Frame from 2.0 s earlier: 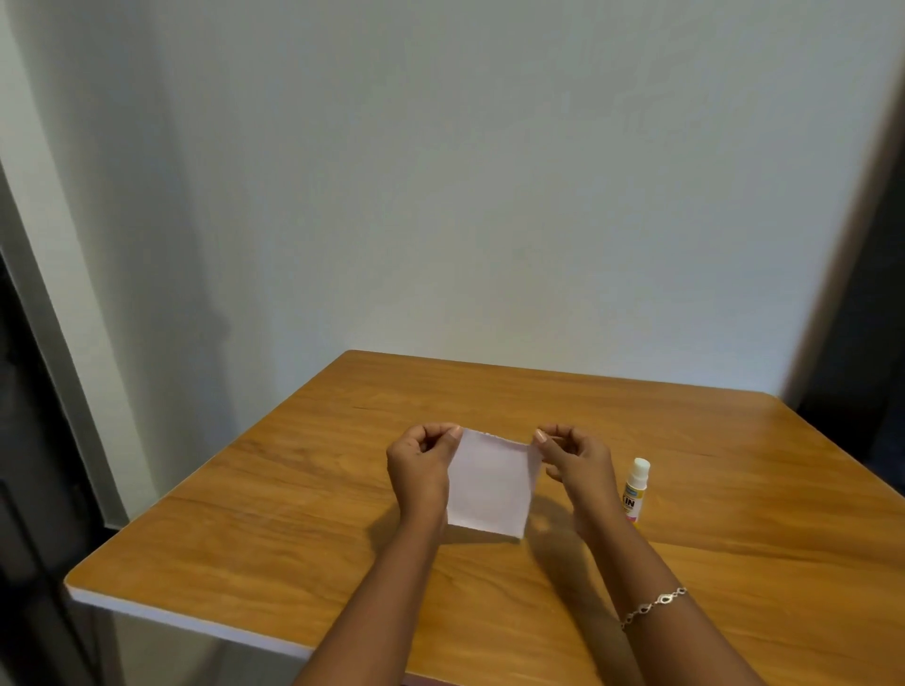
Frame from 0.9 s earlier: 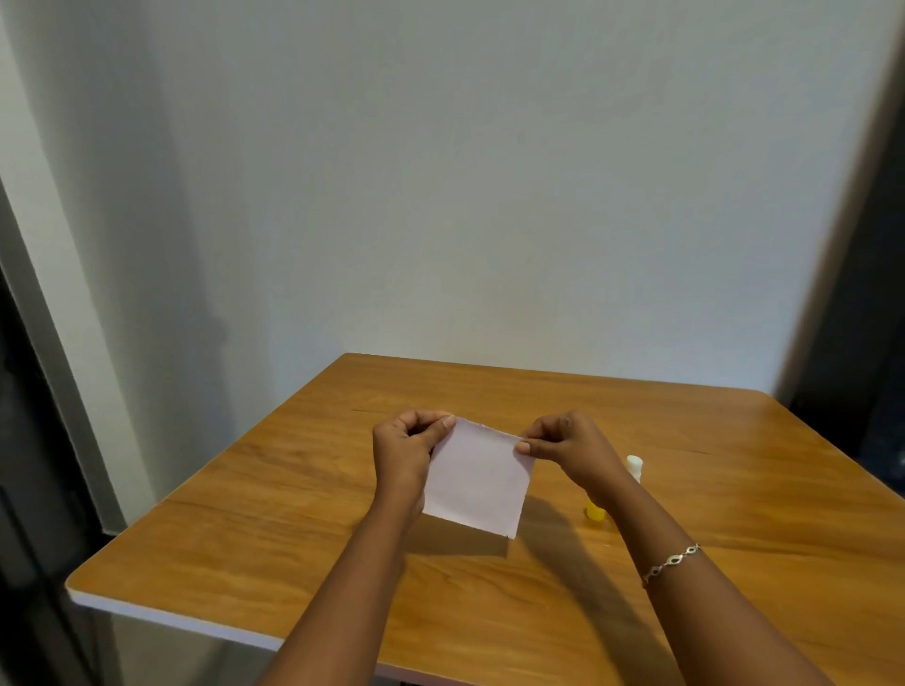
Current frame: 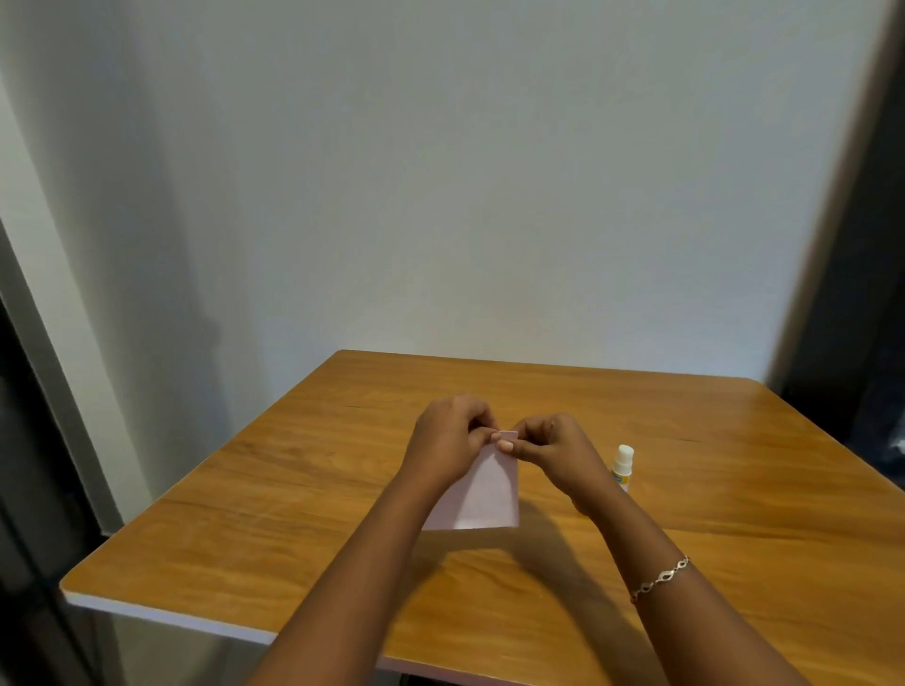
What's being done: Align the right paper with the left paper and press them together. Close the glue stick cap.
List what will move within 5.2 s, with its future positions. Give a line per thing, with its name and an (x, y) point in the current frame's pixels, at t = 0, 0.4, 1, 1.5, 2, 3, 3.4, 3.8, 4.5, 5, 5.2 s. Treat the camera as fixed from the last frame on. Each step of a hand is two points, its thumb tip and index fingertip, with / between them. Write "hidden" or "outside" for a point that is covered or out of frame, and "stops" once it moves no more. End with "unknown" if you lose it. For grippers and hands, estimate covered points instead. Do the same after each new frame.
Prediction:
white glued paper squares: (479, 488) (477, 471) (480, 476) (493, 488) (479, 470) (489, 472) (492, 473) (461, 495) (477, 506) (483, 509) (496, 516)
left hand: (496, 420)/(497, 426) (479, 409)/(477, 419) (450, 413)/(451, 408) (500, 432)/(501, 436) (466, 412)/(467, 416) (492, 422)/(489, 430) (491, 448)/(488, 454) (490, 537)/(488, 538) (489, 519)/(470, 478) (493, 514)/(467, 472) (509, 496)/(483, 457)
right hand: (496, 438)/(500, 453) (501, 464)/(502, 470) (517, 455)/(516, 462) (499, 455)/(500, 455) (506, 477)/(510, 485) (493, 479)/(502, 485) (503, 483)/(505, 481) (514, 502)/(494, 501) (493, 537)/(486, 485) (526, 568)/(531, 518) (632, 522)/(640, 497)

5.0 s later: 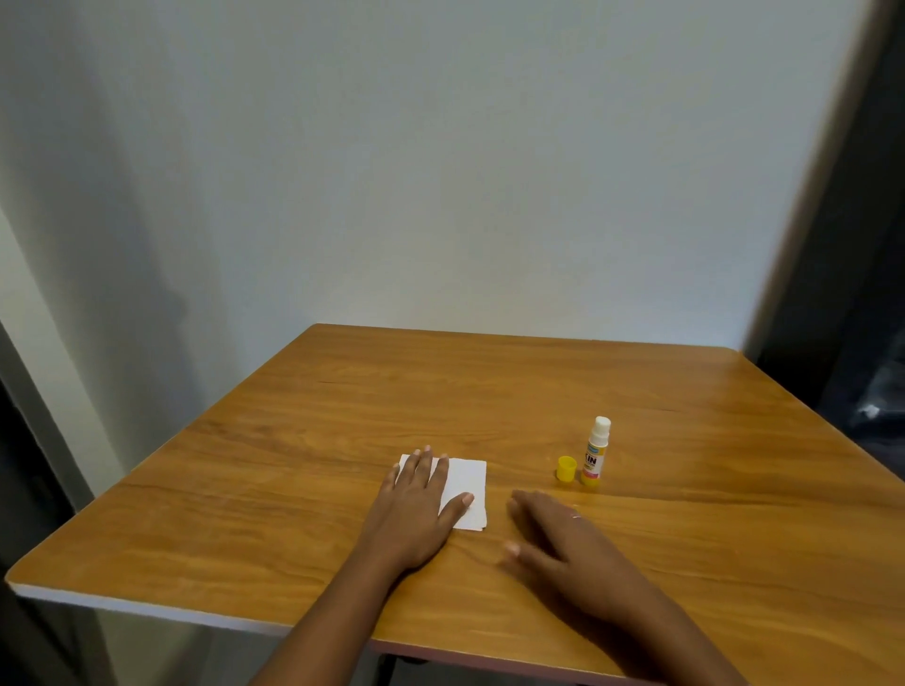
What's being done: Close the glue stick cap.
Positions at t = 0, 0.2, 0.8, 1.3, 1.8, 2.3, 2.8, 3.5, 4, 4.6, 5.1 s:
white glued paper squares: (458, 484) (469, 491) (416, 488) stops
glue stick: (595, 450) (595, 450) (570, 429) (498, 457) (496, 460) (499, 465) stops
left hand: (467, 488)/(442, 446) (482, 471)/(458, 431) (512, 457)/(497, 419) (509, 451)/(518, 435) (506, 455)/(514, 439) (512, 461)/(515, 444) stops
right hand: (498, 543)/(506, 491) (607, 493)/(615, 467) (555, 445)/(561, 439) (500, 499)/(484, 470) (495, 497)/(478, 479) (496, 500)/(492, 492) (488, 510)/(502, 495) (491, 500)/(487, 483) (495, 507)/(488, 493) (487, 518)/(505, 499) (489, 517)/(492, 483)

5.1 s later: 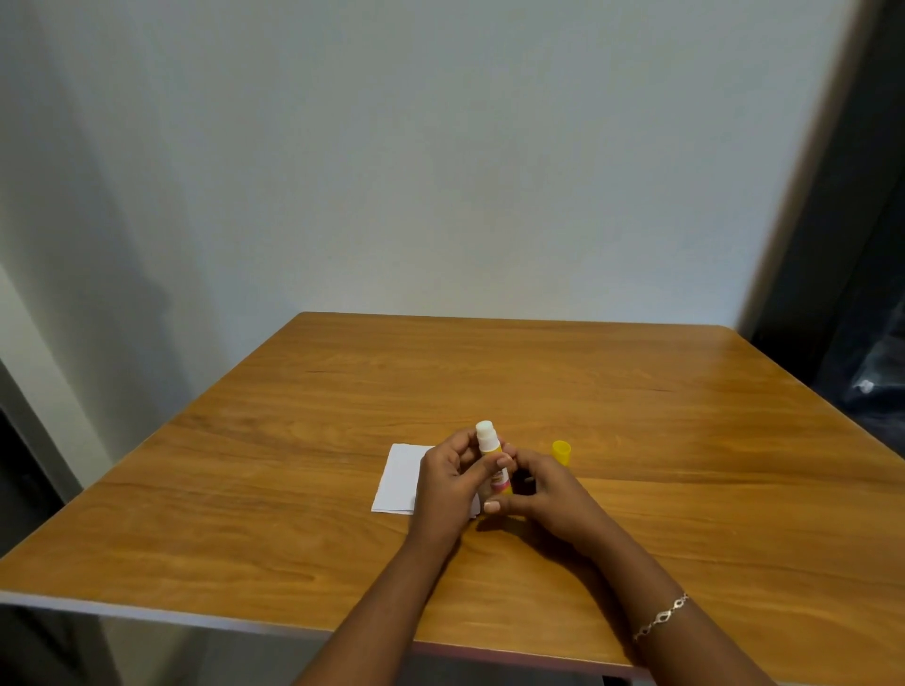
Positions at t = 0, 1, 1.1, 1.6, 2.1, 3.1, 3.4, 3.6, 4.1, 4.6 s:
yellow glue stick cap: (561, 451) (561, 451) (561, 451) (561, 451) (561, 451) (549, 439) (535, 425) (528, 424) (516, 436) (511, 432)
right hand: (482, 506)/(484, 471) (493, 491)/(488, 484) (486, 503)/(502, 486) (482, 510)/(497, 484) (487, 503)/(518, 481) (538, 452)/(537, 416) (528, 439)/(522, 414) (528, 438)/(514, 414) (518, 438)/(498, 422) (500, 425)/(503, 416)

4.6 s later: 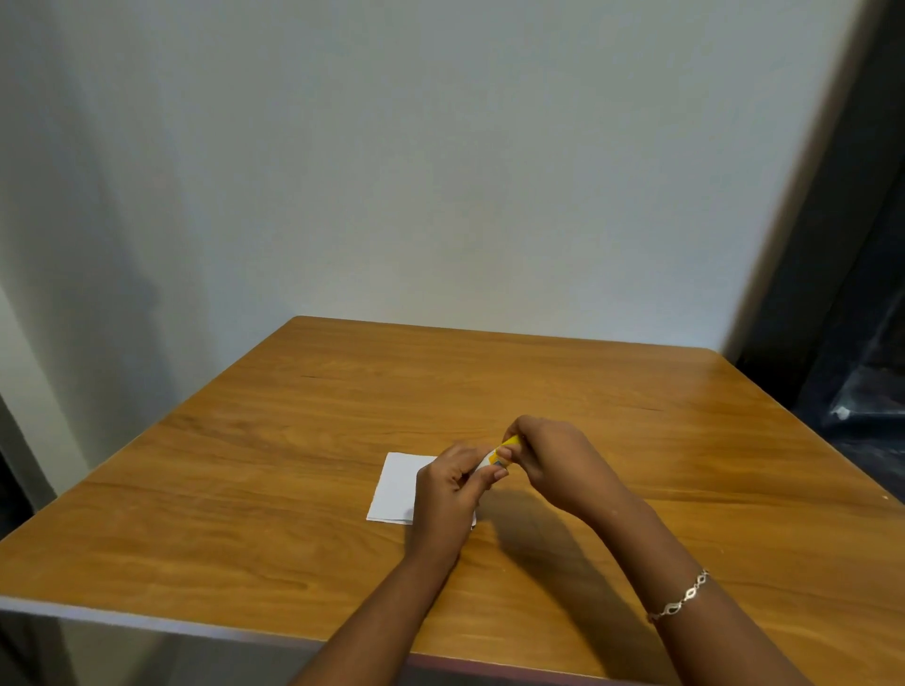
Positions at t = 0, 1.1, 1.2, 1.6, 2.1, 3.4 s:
white glued paper squares: (402, 488) (402, 488) (402, 488) (402, 488) (402, 488) (450, 446)
glue stick: (489, 460) (496, 461) (495, 461) (495, 457) (497, 458) (538, 428)
yellow glue stick cap: (511, 444) (517, 440) (516, 438) (513, 434) (517, 436) (540, 408)
left hand: (502, 461)/(512, 445) (503, 463)/(512, 453) (503, 464)/(513, 456) (502, 460)/(512, 449) (504, 460)/(512, 453) (496, 455)/(471, 419)
right hand: (499, 437)/(501, 428) (507, 445)/(499, 439) (502, 441)/(502, 445) (501, 433)/(506, 442) (499, 434)/(501, 442) (524, 429)/(532, 415)

